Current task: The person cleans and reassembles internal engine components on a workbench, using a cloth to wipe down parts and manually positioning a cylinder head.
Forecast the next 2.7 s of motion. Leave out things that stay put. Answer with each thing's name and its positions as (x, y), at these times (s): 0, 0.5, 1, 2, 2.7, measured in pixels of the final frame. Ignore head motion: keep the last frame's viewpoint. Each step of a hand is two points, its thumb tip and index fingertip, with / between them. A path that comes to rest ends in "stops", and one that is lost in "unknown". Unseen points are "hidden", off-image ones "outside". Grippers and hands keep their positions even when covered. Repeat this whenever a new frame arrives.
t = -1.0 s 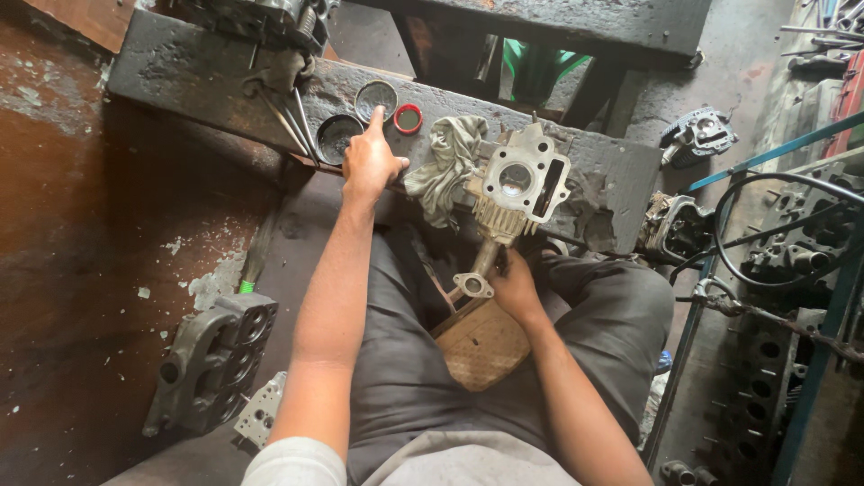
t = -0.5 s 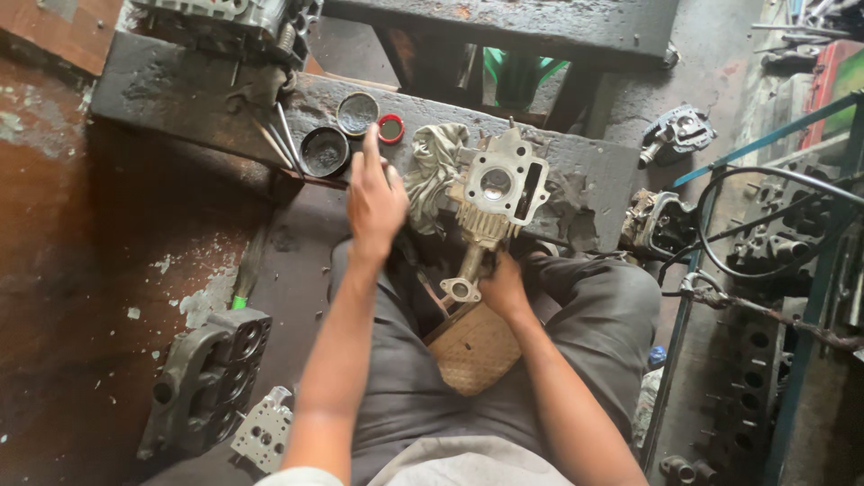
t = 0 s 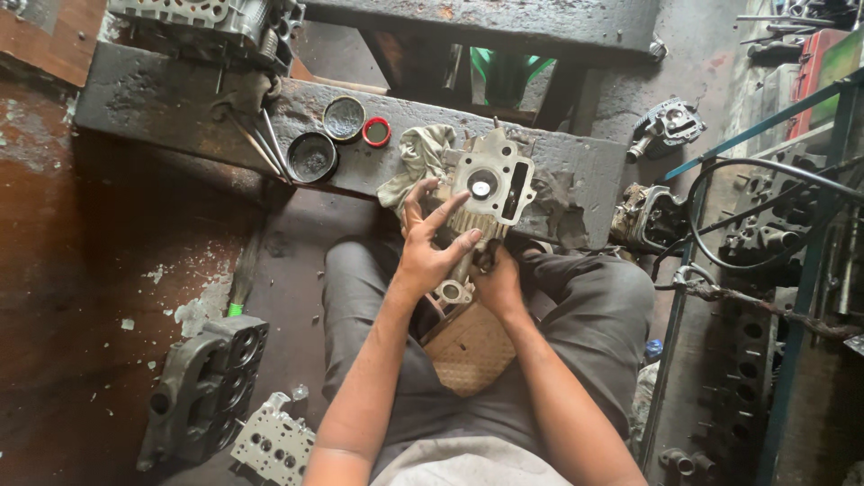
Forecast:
left hand: (479, 237)/(466, 195) (475, 233)/(471, 189) (425, 193)/(413, 171) (463, 273)/(452, 249) (476, 262)/(470, 246)

